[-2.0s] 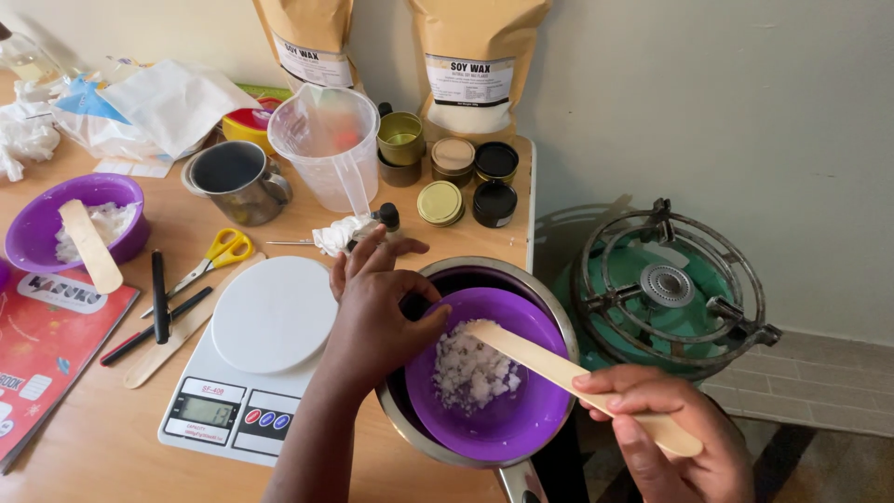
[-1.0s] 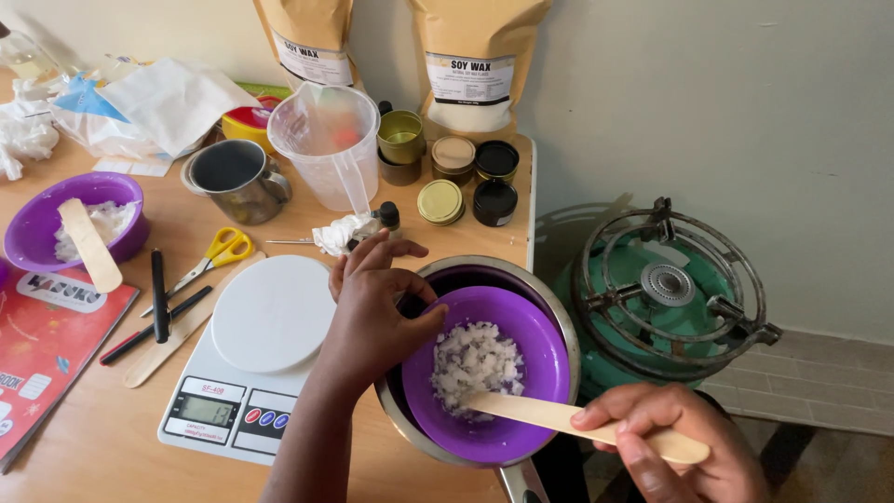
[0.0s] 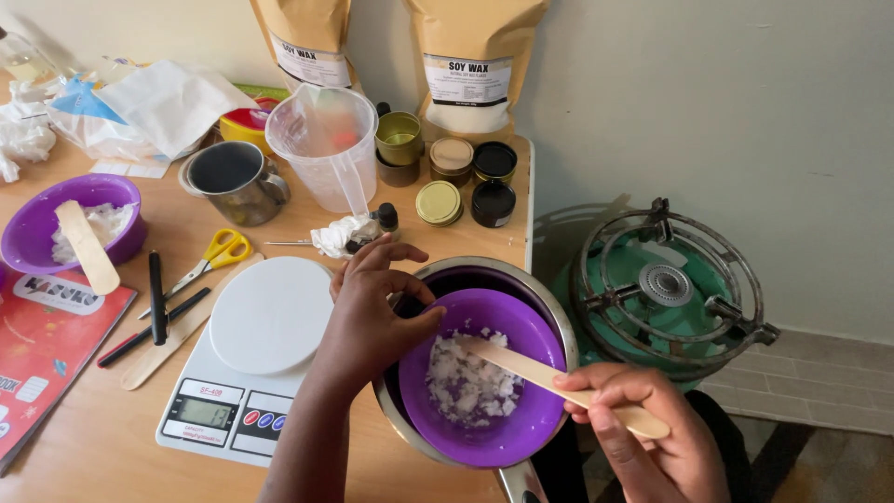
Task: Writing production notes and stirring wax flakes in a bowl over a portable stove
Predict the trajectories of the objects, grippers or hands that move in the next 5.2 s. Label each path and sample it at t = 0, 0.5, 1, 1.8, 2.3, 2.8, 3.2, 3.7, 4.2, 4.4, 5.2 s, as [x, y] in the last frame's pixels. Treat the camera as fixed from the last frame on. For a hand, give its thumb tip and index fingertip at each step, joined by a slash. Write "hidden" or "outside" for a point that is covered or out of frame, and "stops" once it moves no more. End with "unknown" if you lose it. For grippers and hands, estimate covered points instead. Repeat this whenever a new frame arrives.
wooden stirring stick: [563, 383] [583, 422] [580, 421] [593, 424] [579, 404] [560, 381] [560, 411] [625, 420] [587, 432] [580, 422] [564, 372]
right hand: [600, 410]/[590, 413] [629, 432]/[616, 444] [639, 425]/[612, 416] [636, 497]/[605, 418] [627, 495]/[581, 420] [594, 411]/[568, 402] [602, 433]/[579, 429] [683, 426]/[660, 430] [612, 440]/[603, 436] [607, 429]/[597, 430] [602, 398]/[584, 379]

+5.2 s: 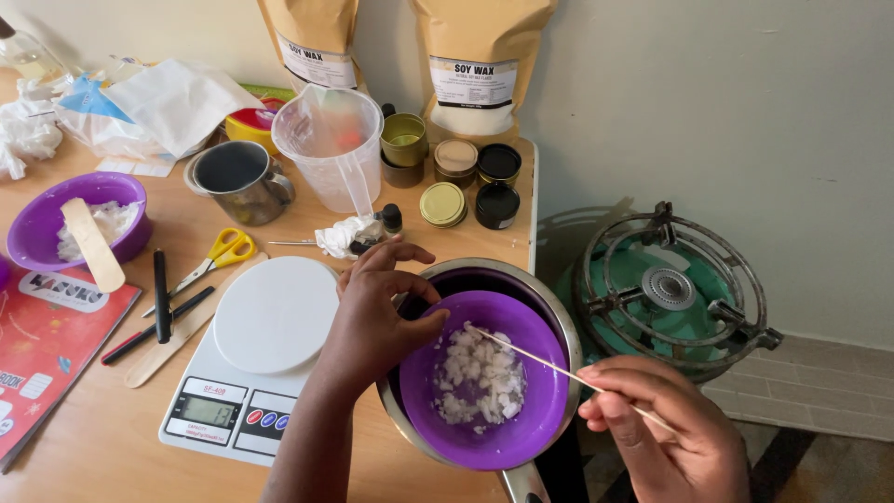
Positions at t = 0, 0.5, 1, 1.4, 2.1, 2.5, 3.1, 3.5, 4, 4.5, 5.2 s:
wooden stirring stick: [570, 374] [547, 420] [636, 421] [611, 434] [596, 405] [582, 400] [545, 401] [558, 426] [605, 377] [554, 387] [639, 429]
right hand: [608, 401]/[590, 381] [589, 456]/[556, 440] [692, 446]/[657, 433] [641, 430]/[623, 442] [612, 417]/[606, 421] [600, 424]/[593, 421] [571, 440]/[559, 424] [586, 452]/[576, 445] [642, 398]/[625, 391] [584, 411]/[568, 404] [692, 434]/[663, 434]

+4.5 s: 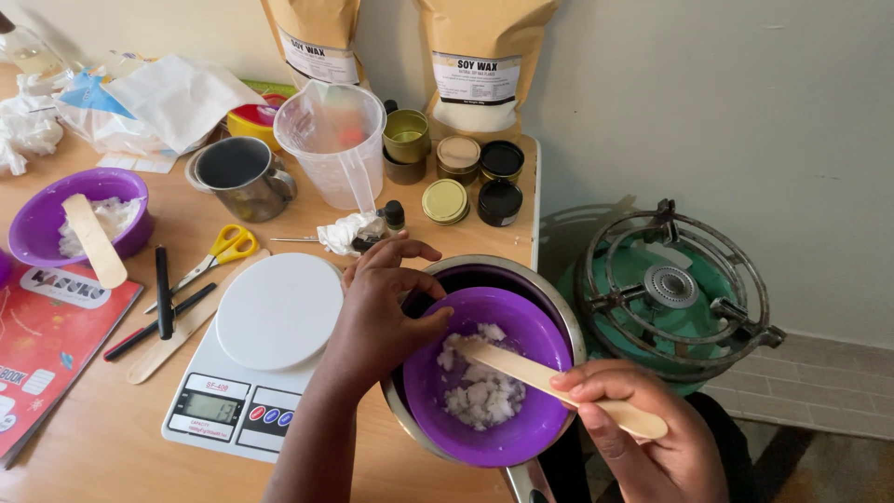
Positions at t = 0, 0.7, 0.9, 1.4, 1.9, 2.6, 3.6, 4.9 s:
wooden stirring stick: [559, 384] [644, 427] [618, 421] [598, 439] [621, 436] [564, 409] [558, 391] [603, 434]
right hand: [589, 408]/[572, 402] [698, 431]/[668, 432] [689, 420]/[654, 408] [632, 440]/[596, 429] [639, 493]/[605, 422] [591, 468]/[559, 435] [599, 410]/[567, 402] [659, 451]/[617, 429]

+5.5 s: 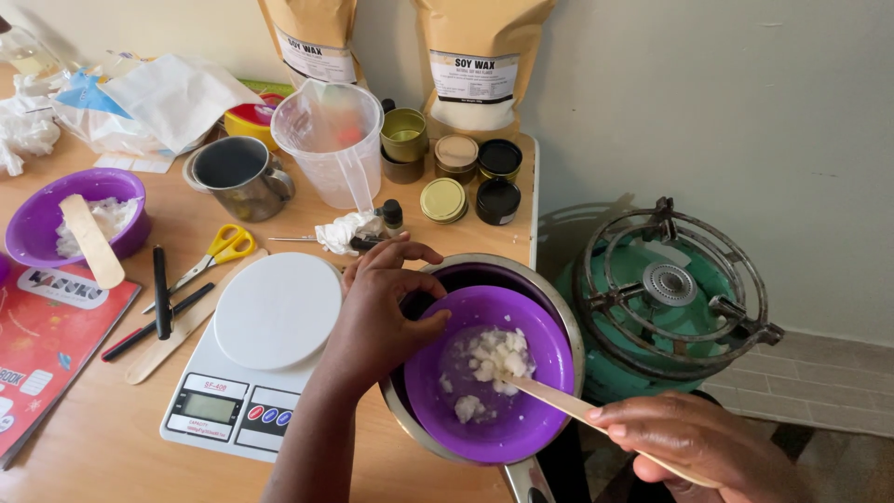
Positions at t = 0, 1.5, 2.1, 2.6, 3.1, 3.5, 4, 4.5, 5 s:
wooden stirring stick: [608, 423] [583, 433] [591, 392] [567, 386] [601, 405] [566, 432] [588, 450] [553, 424] [617, 405]
right hand: [641, 495]/[608, 421] [629, 470]/[601, 438] [631, 446]/[607, 403] [600, 420]/[565, 397] [662, 418]/[622, 402] [613, 443]/[575, 425] [607, 489]/[585, 455] [571, 492]/[557, 459] [662, 502]/[629, 425]

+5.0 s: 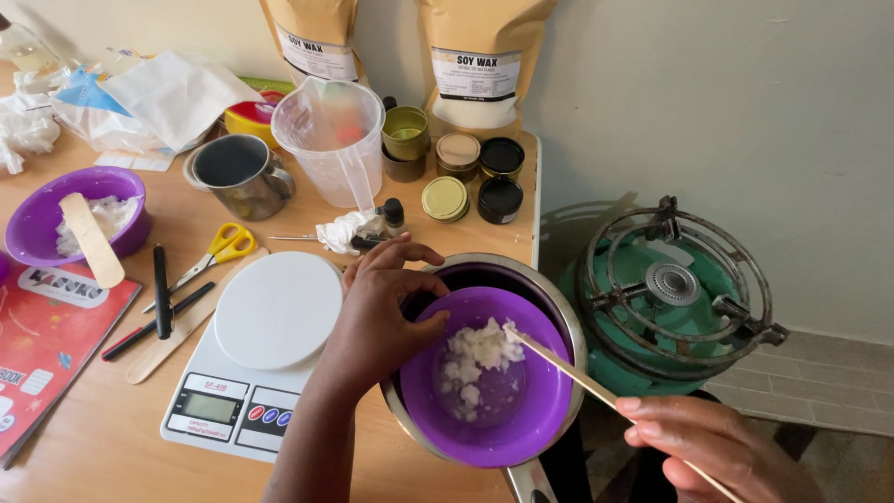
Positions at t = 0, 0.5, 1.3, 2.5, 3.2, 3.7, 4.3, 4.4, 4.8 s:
wooden stirring stick: [620, 407] [597, 393] [587, 441] [586, 441] [614, 449] [588, 417] [624, 394] [611, 386] [579, 407]
right hand: outside/[633, 428] [634, 429]/[601, 401] [625, 473]/[590, 442] [624, 478]/[592, 454] [652, 485]/[617, 444] [600, 487]/[582, 438] [674, 423]/[635, 405] [655, 418]/[620, 403] [621, 429]/[584, 418]

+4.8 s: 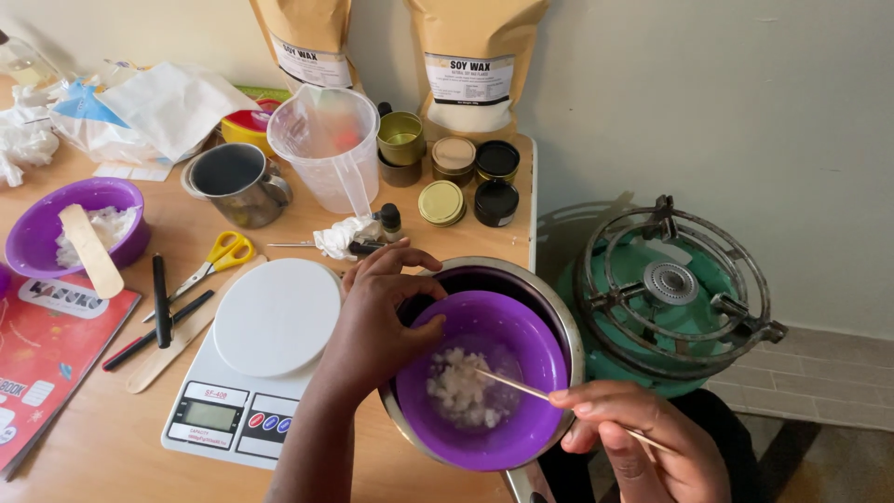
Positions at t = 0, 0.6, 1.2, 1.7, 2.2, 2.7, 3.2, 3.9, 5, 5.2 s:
wooden stirring stick: [574, 408] [593, 425] [567, 396] [583, 412] [602, 437] [598, 423] [625, 395] [587, 405] [535, 425] [542, 403]
right hand: [615, 429]/[580, 418] [643, 427]/[606, 424] [607, 414]/[575, 405] [643, 404]/[608, 409] [674, 439]/[634, 429] [628, 486]/[597, 446] [689, 433]/[647, 406] [625, 420]/[593, 408] [580, 466]/[543, 443] [578, 461]/[545, 433]

